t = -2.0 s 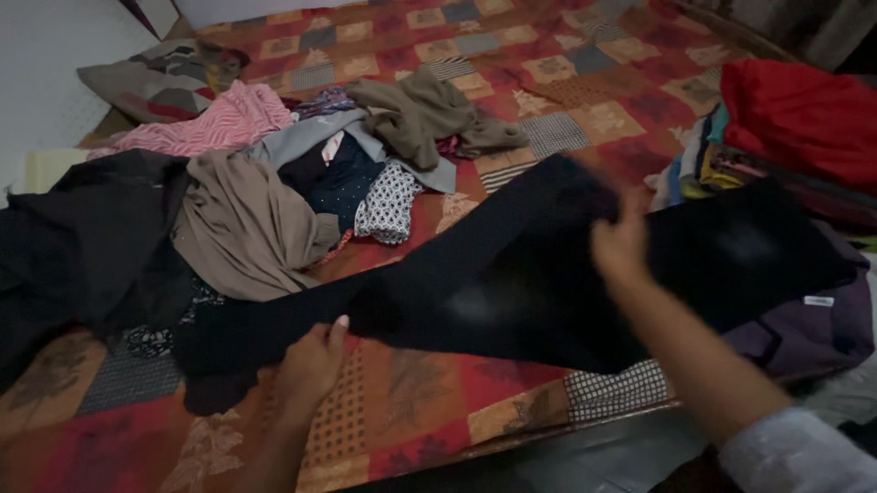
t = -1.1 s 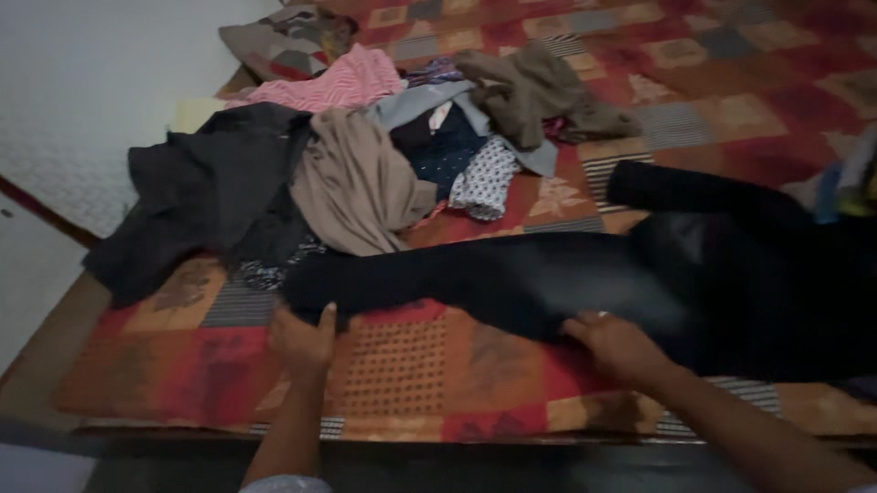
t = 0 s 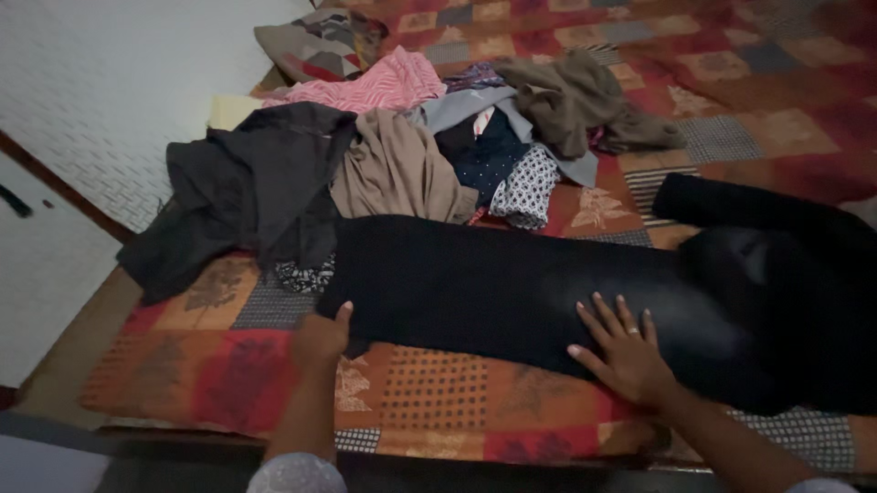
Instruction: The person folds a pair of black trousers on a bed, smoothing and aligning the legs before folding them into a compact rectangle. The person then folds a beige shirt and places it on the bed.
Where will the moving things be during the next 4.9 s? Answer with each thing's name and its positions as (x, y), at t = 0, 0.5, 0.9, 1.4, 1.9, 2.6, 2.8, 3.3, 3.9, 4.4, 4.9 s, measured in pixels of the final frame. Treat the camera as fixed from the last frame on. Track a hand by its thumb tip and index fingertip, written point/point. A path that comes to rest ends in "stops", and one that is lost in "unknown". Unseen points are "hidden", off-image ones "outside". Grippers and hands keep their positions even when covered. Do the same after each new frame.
black trousers: (630, 304) (632, 317) (684, 331) (637, 321) (645, 326) (655, 324) (667, 324) (673, 322) (656, 326) (693, 340) (680, 333)
left hand: (345, 306)/(317, 325) (309, 277)/(283, 273) (439, 288)/(419, 269) (670, 272)/(646, 251) (509, 223)/(519, 245) (535, 179)/(502, 173) (437, 182)/(409, 186) (525, 342)/(508, 293) (455, 320)/(451, 288) (439, 229)/(442, 209) (341, 215)/(322, 197)
right hand: (567, 352)/(581, 302) (582, 388)/(566, 351) (647, 366)/(638, 331) (818, 284)/(811, 293) (665, 391)/(616, 351) (670, 338)/(698, 310) (660, 354)/(695, 315) (649, 378)/(648, 336) (720, 353)/(721, 336) (670, 310)/(635, 255) (661, 283)/(659, 268)

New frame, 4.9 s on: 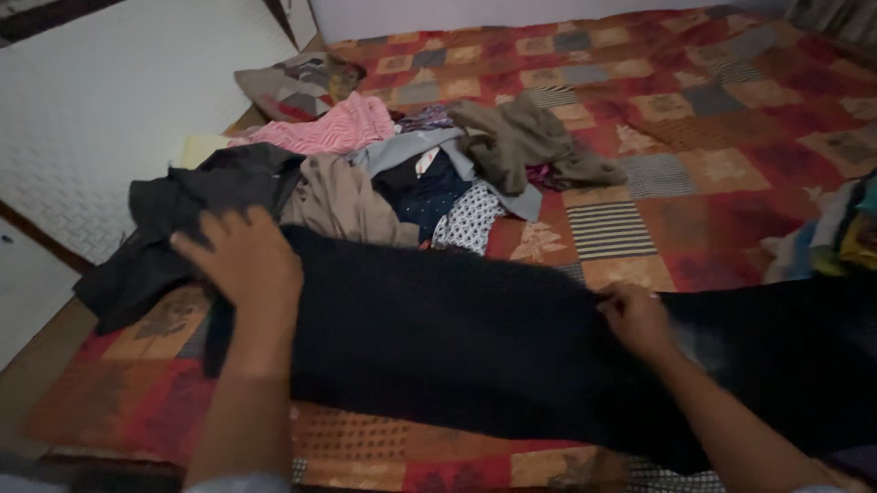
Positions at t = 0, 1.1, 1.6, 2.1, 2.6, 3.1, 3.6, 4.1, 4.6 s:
black trousers: (603, 356) (598, 348) (598, 357) (591, 354) (586, 360) (586, 343) (576, 352) stops
left hand: (273, 245)/(255, 229) (312, 326)/(286, 321) (302, 325)/(296, 316) (286, 295)/(286, 301) (254, 273)/(242, 281) (208, 264)/(223, 263) (279, 312)/(261, 303) (284, 360)/(268, 374) (272, 332)/(247, 357)
right hand: (603, 307)/(601, 292) (577, 357)/(560, 322) (585, 363)/(584, 338) (648, 292)/(658, 286) (628, 320)/(626, 302) (612, 374)/(588, 348) (590, 427)/(558, 388) (607, 419)/(559, 392) (568, 395)/(565, 387)

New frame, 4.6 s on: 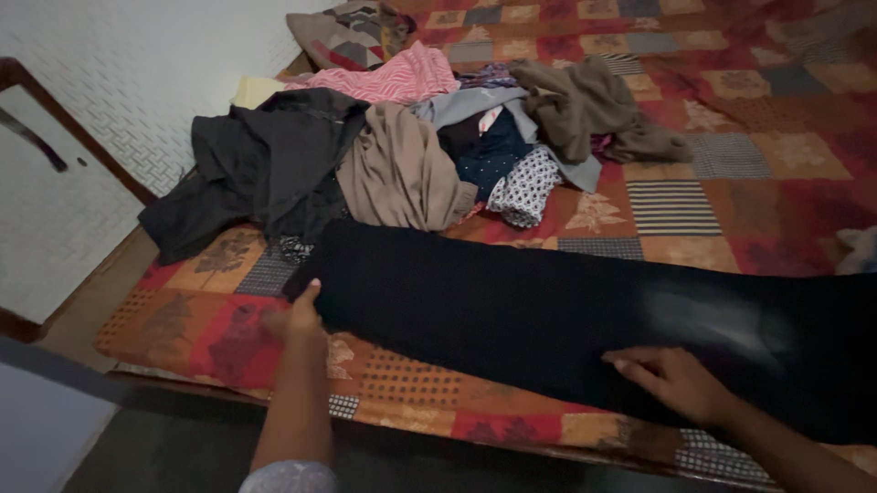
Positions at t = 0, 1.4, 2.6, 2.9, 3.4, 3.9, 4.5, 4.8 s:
black trousers: (617, 329) (695, 342) (558, 325) (562, 334) stops
left hand: (315, 280)/(289, 302) (465, 261)/(433, 240) (664, 345)/(626, 299) (690, 375)/(661, 327) (622, 343)/(604, 307) (601, 342)/(589, 308) (604, 341)/(586, 303) (607, 342)/(594, 306)
right hand: (616, 368)/(610, 361) (634, 358)/(627, 332) (752, 324)/(779, 292) (724, 347)/(738, 305) (627, 362)/(638, 321) (621, 358)/(616, 321) (582, 302)/(580, 277) (626, 289)/(642, 262)

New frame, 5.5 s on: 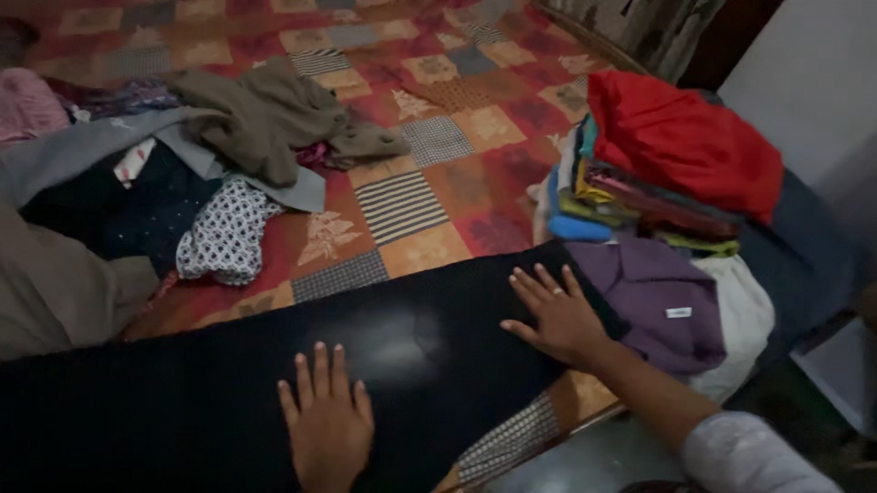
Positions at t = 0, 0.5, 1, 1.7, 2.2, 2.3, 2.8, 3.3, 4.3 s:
black trousers: (322, 383) (335, 380) (269, 404) (256, 418) (239, 414) (238, 421) (228, 429) (212, 436) (324, 381)
left hand: (358, 385)/(334, 349) (434, 361)/(402, 324) (392, 313)/(410, 325) (371, 345)/(361, 319) (368, 341)/(332, 339) (369, 342)/(336, 339) (341, 341)/(320, 353) (351, 338)/(320, 349) (415, 348)/(392, 332)
right hand: (507, 328)/(517, 278) (565, 303)/(596, 273) (433, 372)/(446, 353) (430, 362)/(429, 320) (427, 434)/(403, 351) (428, 430)/(402, 354) (428, 423)/(395, 356) (397, 396)/(399, 351) (496, 285)/(512, 256)

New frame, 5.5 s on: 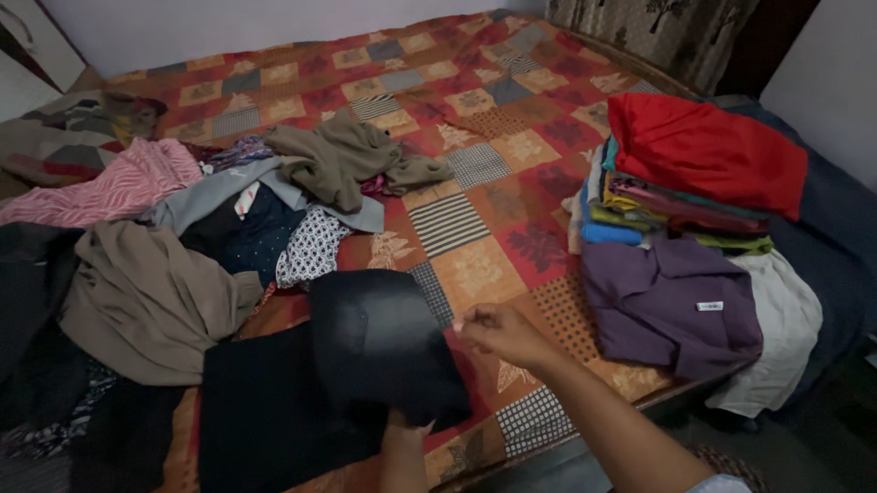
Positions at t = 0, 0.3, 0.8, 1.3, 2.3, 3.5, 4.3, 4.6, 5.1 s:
black trousers: (343, 377) (343, 377) (340, 379) (339, 383) (349, 382) (396, 338) (361, 381) (354, 384) (411, 335)
left hand: (425, 353)/(431, 337) (426, 353)/(433, 340) (323, 399)/(326, 408) (338, 345)/(313, 360) (371, 348)/(335, 334) (385, 322)/(417, 318) (330, 339)/(317, 324) (323, 339)/(341, 361) (453, 340)/(447, 315)
right hand: (457, 326)/(457, 330) (457, 342)/(453, 335) (446, 354)/(447, 337) (449, 343)/(448, 326) (441, 355)/(447, 328) (407, 363)/(412, 322) (403, 403)/(390, 361) (404, 398)/(392, 363) (564, 226)/(554, 221)

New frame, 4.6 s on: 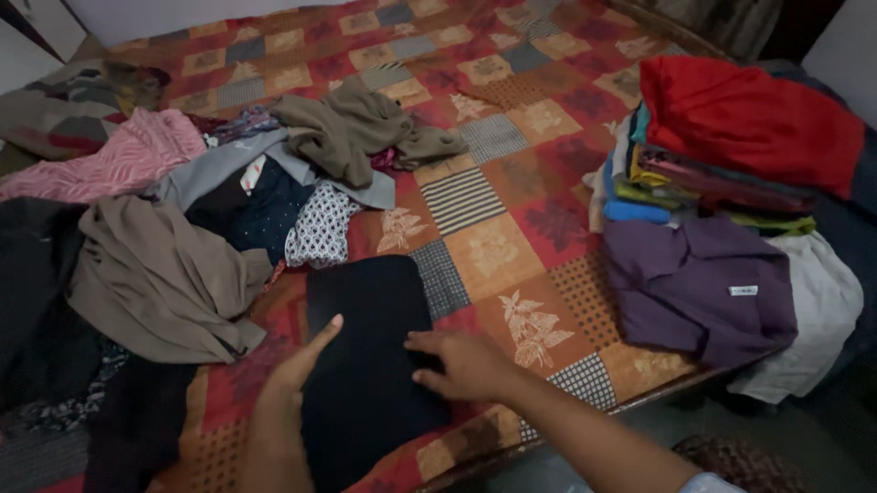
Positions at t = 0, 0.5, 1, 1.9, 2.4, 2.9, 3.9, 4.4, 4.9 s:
black trousers: (370, 363) (427, 316) (428, 314) (433, 321) (435, 330) (431, 330) (437, 346) (427, 347) (427, 347)
left hand: (339, 318)/(357, 340) (470, 323)/(464, 297) (375, 305)/(357, 299) (389, 349)/(353, 339) (389, 368)/(361, 349) (385, 340)/(352, 314) (453, 313)/(412, 283) (426, 321)/(421, 290) (431, 305)/(414, 275)
right hand: (419, 379)/(408, 343) (590, 205)/(580, 200) (478, 307)/(502, 284) (488, 342)/(498, 323) (488, 298)/(486, 306) (491, 310)/(503, 284) (502, 269)/(484, 274) (436, 316)/(431, 282) (436, 309)/(433, 277)

